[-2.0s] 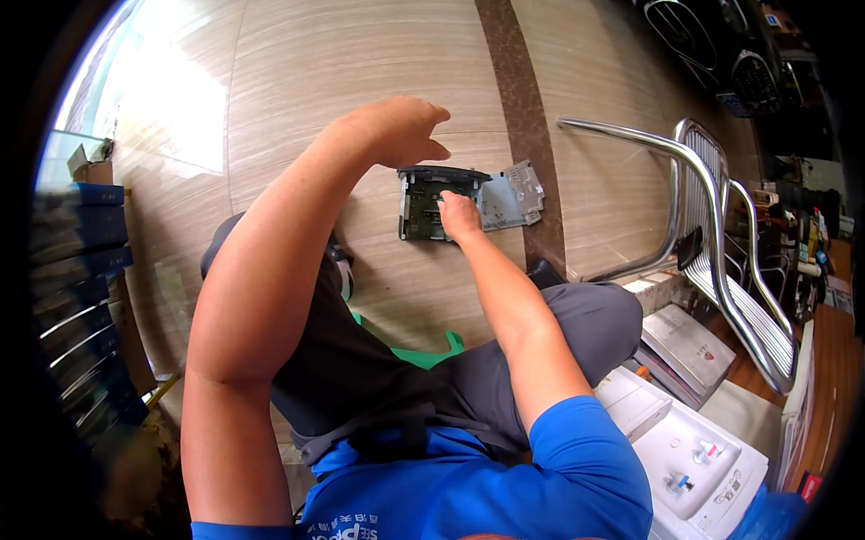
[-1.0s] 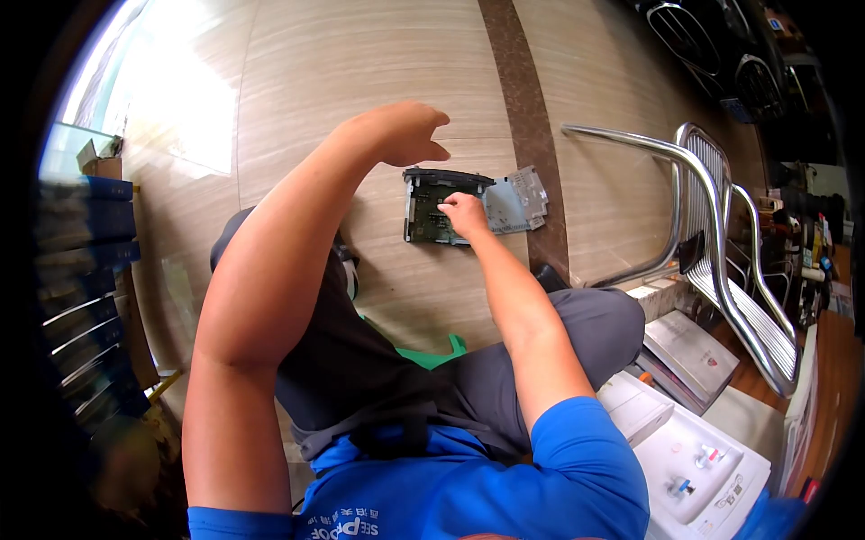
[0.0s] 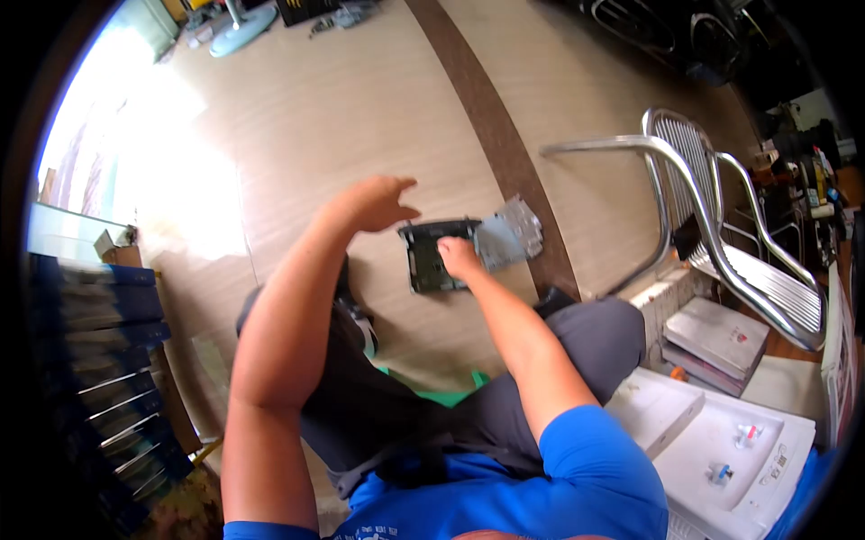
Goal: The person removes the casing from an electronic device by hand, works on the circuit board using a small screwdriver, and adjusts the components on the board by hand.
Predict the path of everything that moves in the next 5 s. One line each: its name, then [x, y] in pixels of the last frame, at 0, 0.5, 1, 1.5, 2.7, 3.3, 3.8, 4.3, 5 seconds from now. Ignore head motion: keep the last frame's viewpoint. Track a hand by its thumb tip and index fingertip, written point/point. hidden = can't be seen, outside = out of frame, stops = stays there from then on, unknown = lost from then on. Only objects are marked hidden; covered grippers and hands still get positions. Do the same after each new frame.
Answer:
left hand: [416, 216]/[413, 182] [418, 223]/[415, 188] [421, 223]/[413, 195] [419, 223]/[414, 189] [420, 222]/[411, 197] [418, 221]/[408, 199] [419, 221]/[411, 196] stops

